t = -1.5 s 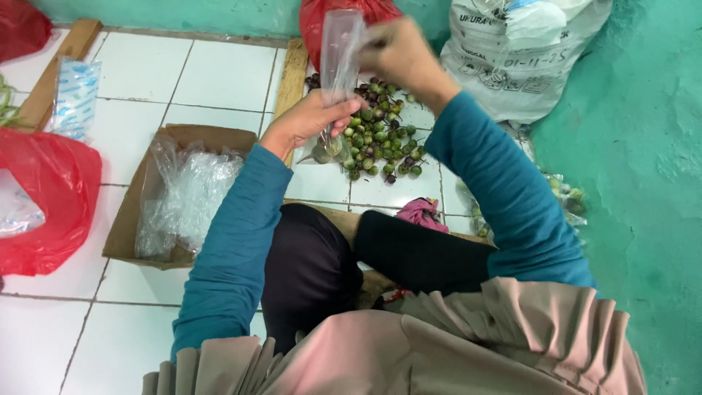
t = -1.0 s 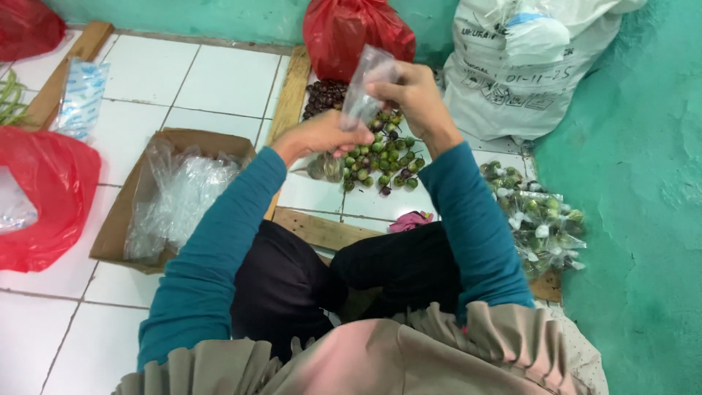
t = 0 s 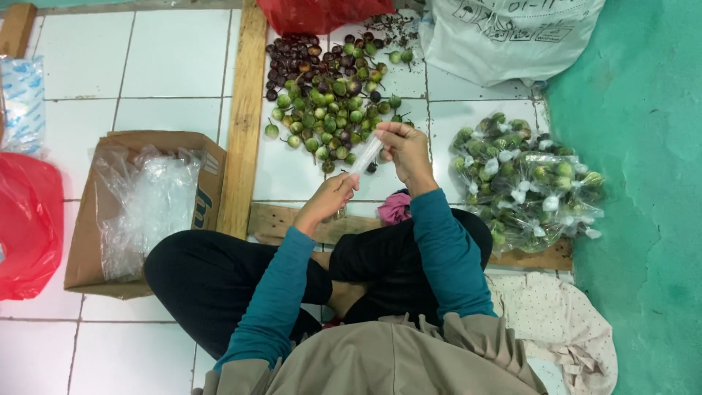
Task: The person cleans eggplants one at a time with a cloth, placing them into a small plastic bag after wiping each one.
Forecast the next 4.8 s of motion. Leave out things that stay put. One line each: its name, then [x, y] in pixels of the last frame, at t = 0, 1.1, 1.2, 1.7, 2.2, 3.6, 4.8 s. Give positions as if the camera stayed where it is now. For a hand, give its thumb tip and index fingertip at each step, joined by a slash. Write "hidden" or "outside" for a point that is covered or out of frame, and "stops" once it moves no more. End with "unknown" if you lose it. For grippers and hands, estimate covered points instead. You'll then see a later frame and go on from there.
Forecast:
small clear bag of eggplants: [341, 201] [331, 202] [323, 200] [311, 213] [315, 211] [318, 210] [315, 202]
left hand: [352, 179]/[356, 192] [361, 195]/[347, 205] [348, 188]/[339, 198] [327, 200]/[328, 202] [324, 200]/[336, 199] [322, 198]/[316, 199] [321, 201]/[323, 197]
right hand: [374, 133]/[376, 125] [358, 176]/[356, 175] [363, 164]/[366, 164] [337, 197]/[324, 181] [338, 191]/[340, 203] [325, 197]/[322, 196] [320, 200]/[316, 183]

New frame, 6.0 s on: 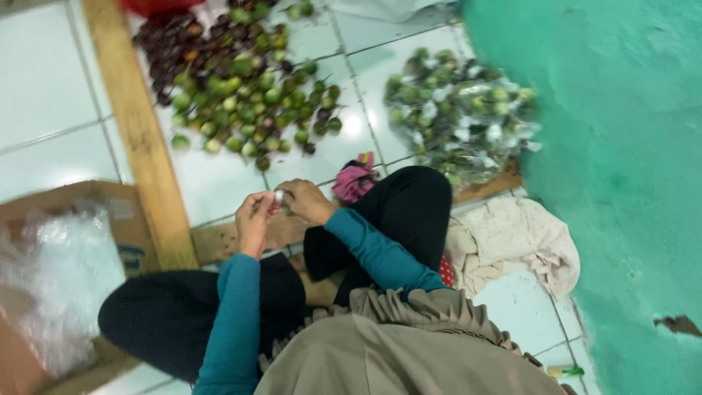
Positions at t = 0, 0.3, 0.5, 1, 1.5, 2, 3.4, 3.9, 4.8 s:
small clear bag of eggplants: [284, 203] [340, 156] [420, 117] [504, 117] [455, 102] hidden hidden hidden hidden
pink cloth: [354, 180] [354, 180] [354, 180] [354, 180] [354, 180] [354, 180] [354, 180] [344, 189] [324, 176]
handful of small round eggplants: hidden hidden hidden hidden hidden [268, 138] [251, 202] [261, 209] [262, 210]
left hand: [270, 195]/[272, 193] [328, 143]/[329, 138] [403, 118]/[400, 101] [486, 129]/[490, 109] [401, 130]/[409, 122] [258, 155]/[231, 128] [255, 217]/[244, 186] [256, 218]/[235, 190] [274, 207]/[242, 186]
right hand: [283, 194]/[274, 190] [336, 145]/[328, 135] [411, 111]/[405, 100] [509, 107]/[501, 97] [470, 91]/[455, 78] [306, 96]/[321, 79] [262, 207]/[248, 191] [339, 181]/[344, 164] [322, 180]/[314, 157]

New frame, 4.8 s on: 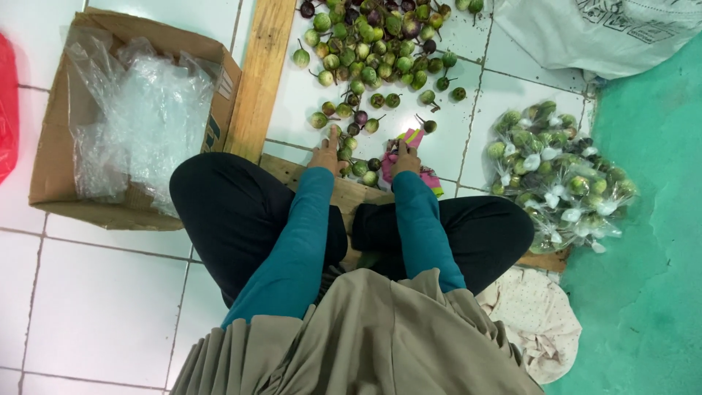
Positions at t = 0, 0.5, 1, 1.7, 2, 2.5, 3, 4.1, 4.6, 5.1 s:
pink cloth: [406, 162] [431, 176] [376, 173] [374, 151] [377, 161] [363, 155] [379, 152] [372, 153] [393, 153] [394, 156]
empty clear plastic bag: hidden hidden hidden hidden hidden hidden hidden hidden [70, 72] [91, 85]
left hand: [347, 161]/[332, 127] [342, 162]/[327, 130] [341, 161]/[323, 131] [336, 152]/[317, 129] [333, 159]/[306, 151] [334, 166]/[316, 148] [294, 129]/[277, 110] [142, 139]/[134, 136] [102, 119]/[105, 103] [121, 141]/[114, 119]
right hand: [397, 164]/[402, 140] [408, 169]/[421, 163] [374, 163]/[373, 162] [372, 141]/[379, 133] [374, 150]/[380, 145] [363, 143]/[371, 133] [382, 137]/[390, 125] [382, 134]/[391, 120] [410, 138]/[418, 129] [409, 140]/[413, 132]

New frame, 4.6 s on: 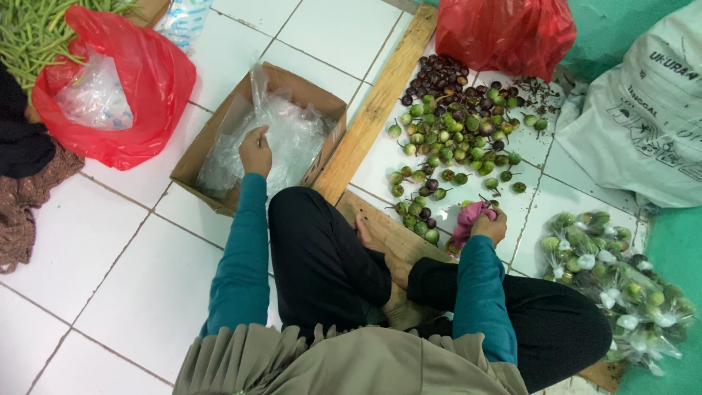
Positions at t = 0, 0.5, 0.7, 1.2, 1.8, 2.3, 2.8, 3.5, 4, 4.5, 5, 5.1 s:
pink cloth: [471, 222] [466, 225] [463, 222] [462, 224] [470, 223] [545, 206] [570, 242] [476, 235] [446, 248] [461, 243] [452, 241] [458, 231]
empty clear plastic bag: [259, 101] [266, 112] [257, 123] [260, 125] [345, 167] [386, 175] stops
small round green eggplant: hidden hidden hidden hidden hidden hidden hidden [454, 223] [437, 236] [432, 227] [434, 232] [438, 229]
left hand: [261, 137]/[268, 126] [265, 155]/[267, 139] [258, 166]/[263, 156] [258, 144]/[260, 131] [372, 201]/[387, 192] [400, 212]/[404, 205] [423, 232]/[414, 223] [467, 237]/[464, 223] [442, 240]/[446, 230] [437, 237]/[426, 216] [439, 241]/[429, 220] [443, 240]/[435, 218]
right hand: [485, 214]/[494, 208] [482, 217]/[486, 211] [477, 216]/[482, 210] [472, 218]/[479, 212] [481, 219]/[489, 212] [563, 212]/[583, 207] [596, 251]/[615, 246] [471, 222]/[483, 203] [453, 225]/[450, 223] [490, 221]/[483, 224] [458, 220]/[460, 225] [471, 221]/[465, 222]

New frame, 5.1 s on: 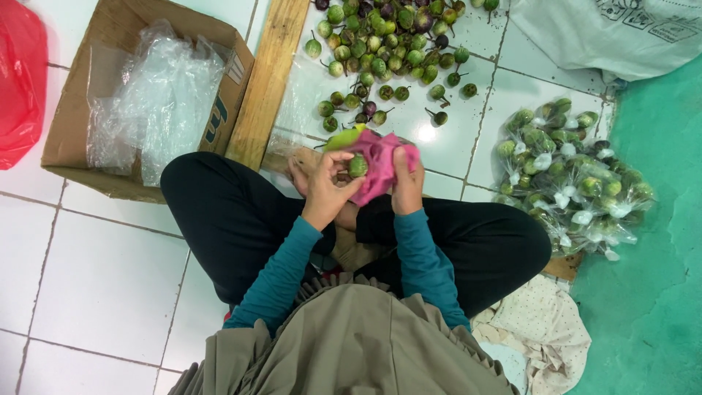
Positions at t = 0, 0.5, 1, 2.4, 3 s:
pink cloth: [378, 163] [381, 168] [377, 169] [379, 167] [360, 165]
small round green eggplant: [356, 166] [354, 170] [357, 174] [360, 179] [345, 178]
left hand: [364, 177]/[351, 153] [358, 179]/[336, 136] [365, 185]/[341, 140] [367, 186]/[351, 143] [362, 180]/[344, 138]
right hand: [391, 149]/[387, 150] [397, 148]/[398, 139] [377, 153]/[392, 139] [373, 157]/[379, 148] [342, 175]/[355, 154]

